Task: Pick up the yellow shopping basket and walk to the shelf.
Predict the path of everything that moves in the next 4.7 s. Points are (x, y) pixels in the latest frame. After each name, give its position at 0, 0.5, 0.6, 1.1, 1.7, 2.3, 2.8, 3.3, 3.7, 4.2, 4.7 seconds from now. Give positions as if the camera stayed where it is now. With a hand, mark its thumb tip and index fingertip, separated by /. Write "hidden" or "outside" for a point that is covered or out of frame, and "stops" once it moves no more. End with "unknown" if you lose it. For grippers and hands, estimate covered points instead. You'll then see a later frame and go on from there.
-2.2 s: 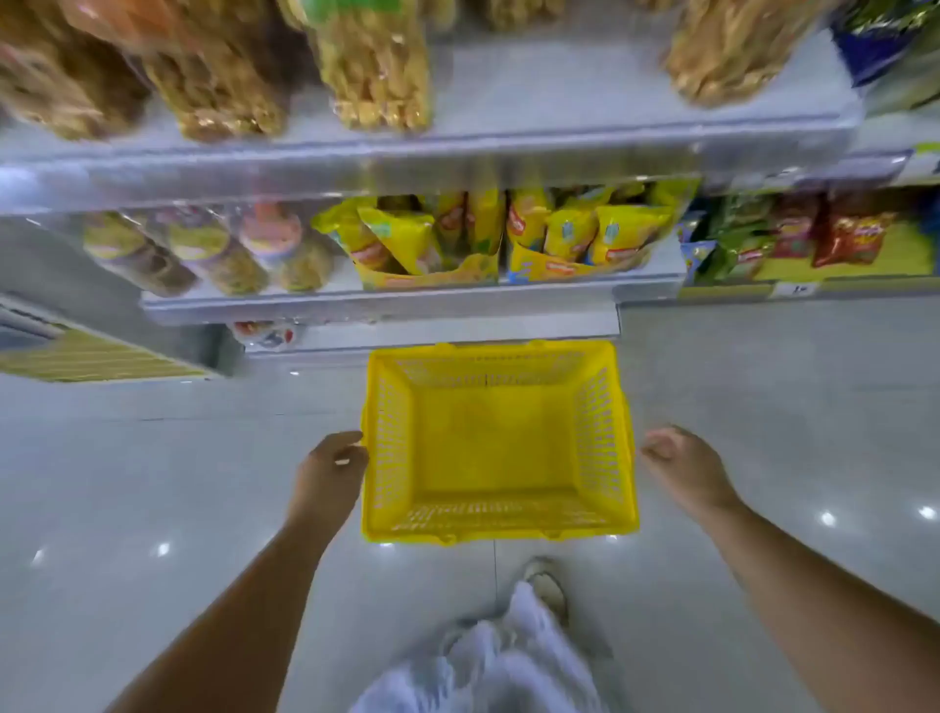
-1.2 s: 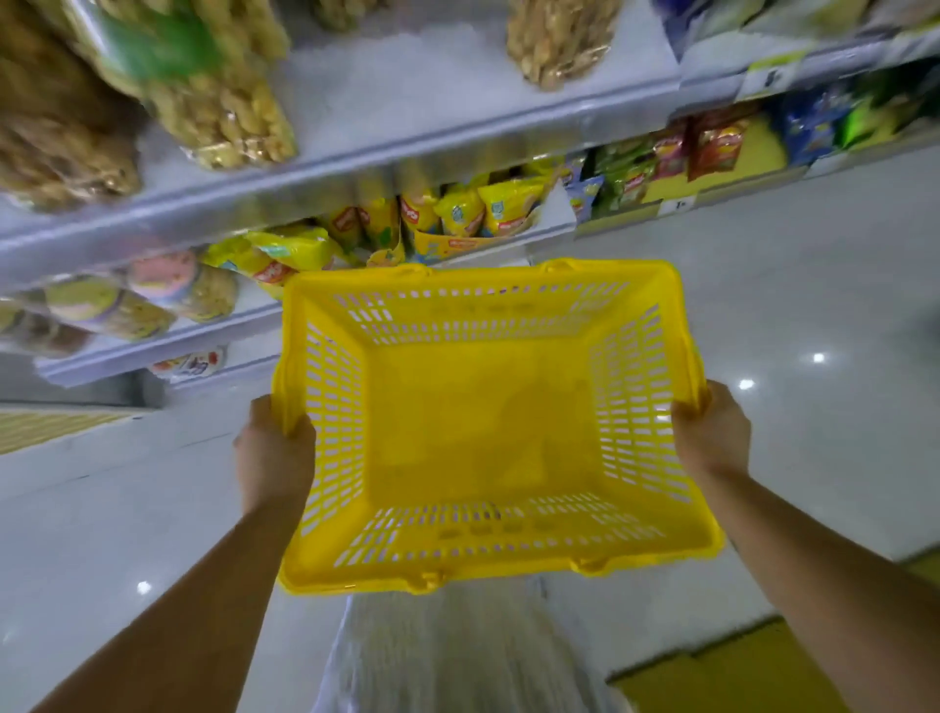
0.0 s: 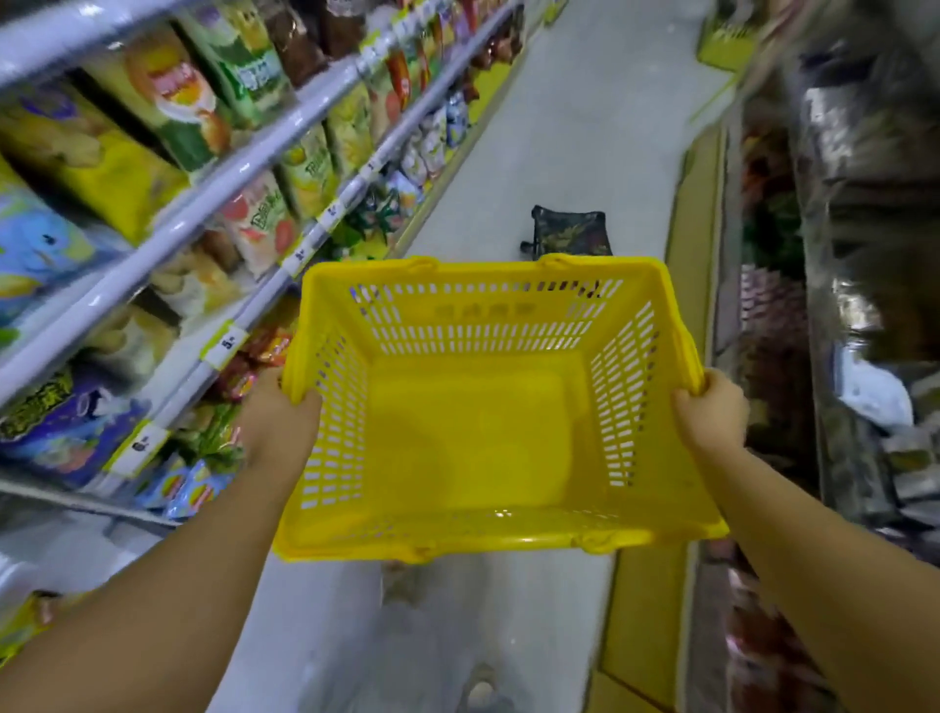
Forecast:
yellow shopping basket: (492, 412) (575, 186) (598, 156) (667, 37) outside outside outside (665, 58) (649, 126) (648, 137) (707, 100)
left hand: (311, 389)/(289, 380) (439, 148)/(436, 146) (467, 122)/(463, 121) (543, 28)/(539, 22) outside outside outside (607, 68)/(603, 65) (600, 131)/(596, 129) (603, 139)/(600, 133) (677, 122)/(684, 118)
right hand: (686, 391)/(693, 385) (724, 233)/(730, 237) (737, 205)/(742, 209) (779, 77)/(788, 77) (780, 12)/(785, 15) outside (755, 6)/(758, 10) (711, 108)/(717, 113) (689, 170)/(697, 170) (690, 182)/(701, 178) (709, 143)/(715, 141)

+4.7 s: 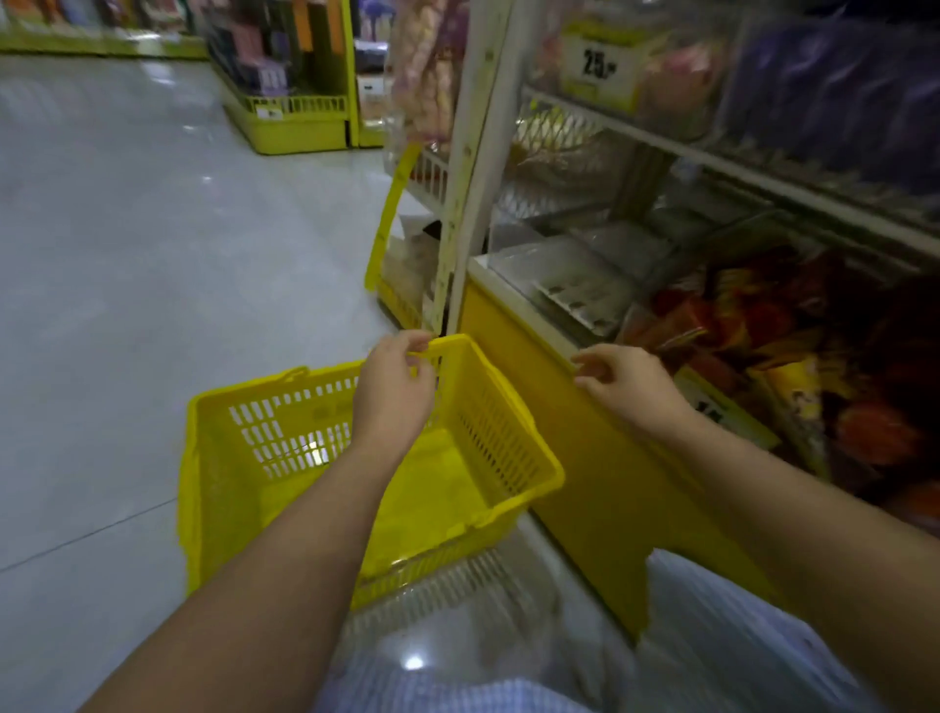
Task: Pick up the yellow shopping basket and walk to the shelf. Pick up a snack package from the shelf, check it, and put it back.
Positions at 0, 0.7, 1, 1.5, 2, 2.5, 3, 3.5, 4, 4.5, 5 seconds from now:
purple and white seaweed roll packet: hidden hidden hidden outside outside hidden (849, 414) (802, 464) (783, 467) (869, 399) (890, 390)
left hand: (421, 362)/(428, 337) (934, 122)/outside outside outside outside outside (837, 445)/(831, 380) (784, 387)/(804, 389) (767, 362)/(776, 386) (811, 444)/(786, 385) (775, 419)/(820, 335)
right hand: (576, 378)/(570, 357) outside outside outside outside unknown

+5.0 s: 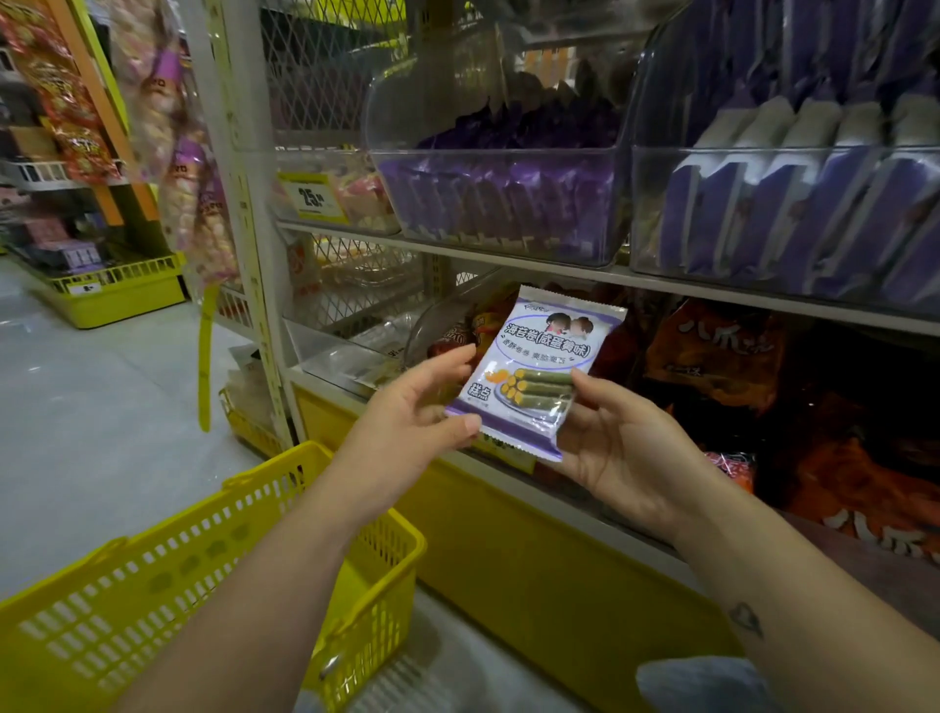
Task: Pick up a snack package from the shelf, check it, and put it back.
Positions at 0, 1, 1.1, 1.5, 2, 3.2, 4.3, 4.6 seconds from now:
purple and white seaweed roll packet: (538, 372) (503, 404) (494, 415) (481, 410) (466, 397) (498, 406) (488, 396) (507, 378)
left hand: (482, 422)/(481, 348) (477, 386)/(498, 362) (484, 390)/(484, 345) (498, 423)/(491, 351) (419, 383)/(421, 348) (446, 375)/(418, 362) (454, 395)/(467, 377) (471, 377)/(477, 345)
right hand: (564, 375)/(517, 376) (504, 426)/(520, 367) (497, 434)/(511, 374) (486, 451)/(486, 358) (540, 411)/(549, 388) (526, 404)/(506, 405) (492, 443)/(508, 428) (521, 410)/(521, 350)

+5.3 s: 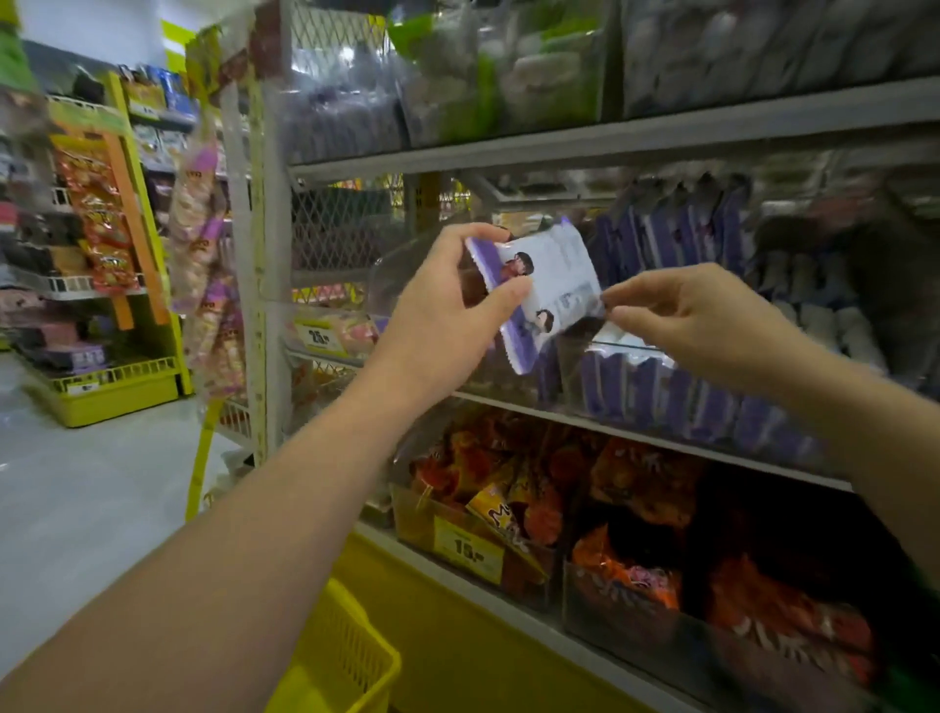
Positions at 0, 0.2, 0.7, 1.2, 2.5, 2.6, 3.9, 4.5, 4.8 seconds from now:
purple and white seaweed roll packet: (540, 291) (566, 273) (581, 291) (591, 317) (587, 351) stops
purple and white seaweed roll packet: (596, 375) (596, 375) (596, 375) (596, 375) (618, 288) (628, 264) (473, 534) (473, 563) (470, 573)
left hand: (526, 281)/(515, 240) (555, 257)/(547, 233) (590, 269)/(579, 239) (594, 326)/(585, 312) (572, 370)/(588, 340) (574, 368)/(594, 334) (478, 537)/(473, 495) (453, 516)/(474, 513) (442, 505)/(473, 522)
right hand: (608, 307)/(590, 296) (615, 326)/(595, 321) (596, 346)/(575, 349) (604, 352)/(575, 353) (616, 240)/(609, 254) (637, 207)/(628, 221) (501, 490)/(487, 489) (501, 510)/(487, 516) (504, 506)/(484, 522)

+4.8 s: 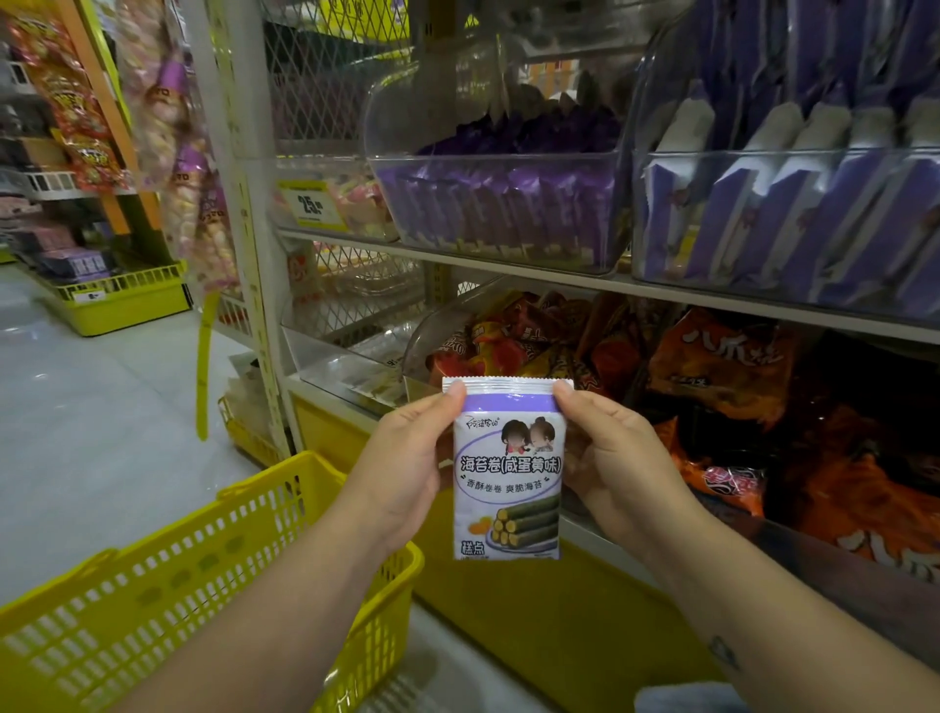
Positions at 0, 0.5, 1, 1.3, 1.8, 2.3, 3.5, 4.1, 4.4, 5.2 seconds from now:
purple and white seaweed roll packet: (507, 469) (506, 435) (513, 432) (491, 409) (497, 427) (477, 403) (463, 396) (471, 397) (461, 393) (464, 325)
left hand: (468, 389)/(508, 410) (466, 412)/(494, 407) (481, 458)/(499, 414) (495, 429)/(466, 355) (483, 422)/(514, 383) (451, 385)/(459, 349) (481, 407)/(451, 360) (482, 440)/(447, 364) (471, 441)/(449, 364) (483, 374)/(467, 315)
right hand: (550, 390)/(522, 410) (530, 428)/(489, 439) (536, 421)/(494, 430) (518, 408)/(489, 409) (501, 469)/(526, 354) (507, 435)/(514, 358) (521, 420)/(521, 426) (517, 440)/(523, 445) (517, 439)/(523, 444) (553, 396)/(573, 394)

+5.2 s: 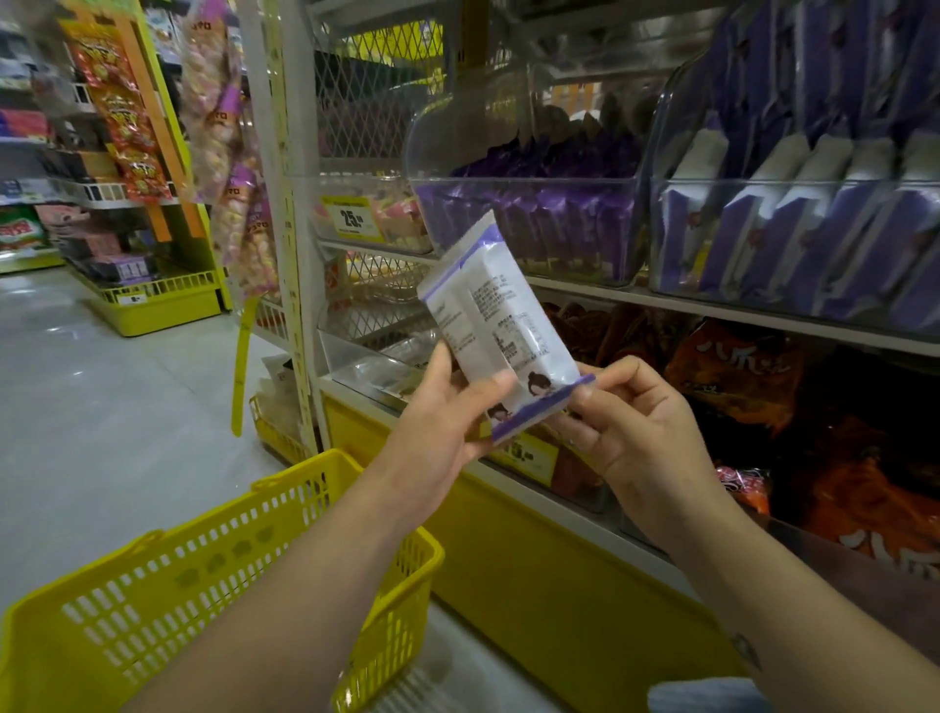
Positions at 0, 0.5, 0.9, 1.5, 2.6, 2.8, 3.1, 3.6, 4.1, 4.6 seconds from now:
purple and white seaweed roll packet: (502, 328) outside outside (865, 21) (794, 102) stops
purple and white seaweed roll packet: (750, 212) (750, 212) (750, 212) (750, 212) (750, 212) (750, 212) (750, 212) (750, 212) (778, 105) (604, 208)
left hand: (511, 374)/(497, 323) (608, 69)/(590, 41) outside (807, 51)/(728, 75) (704, 221)/(714, 199) (699, 226)/(717, 193) (698, 226)/(719, 178) (694, 226)/(713, 193) (694, 225)/(730, 174) (578, 133)/(627, 156)
right hand: (572, 394)/(590, 393) (654, 226)/(647, 174) (749, 144)/(730, 149) (768, 240)/(731, 203) (741, 213)/(701, 218) (743, 206)/(699, 218) (752, 129)/(740, 139) (720, 207)/(703, 214) outside (705, 201)/(676, 176)

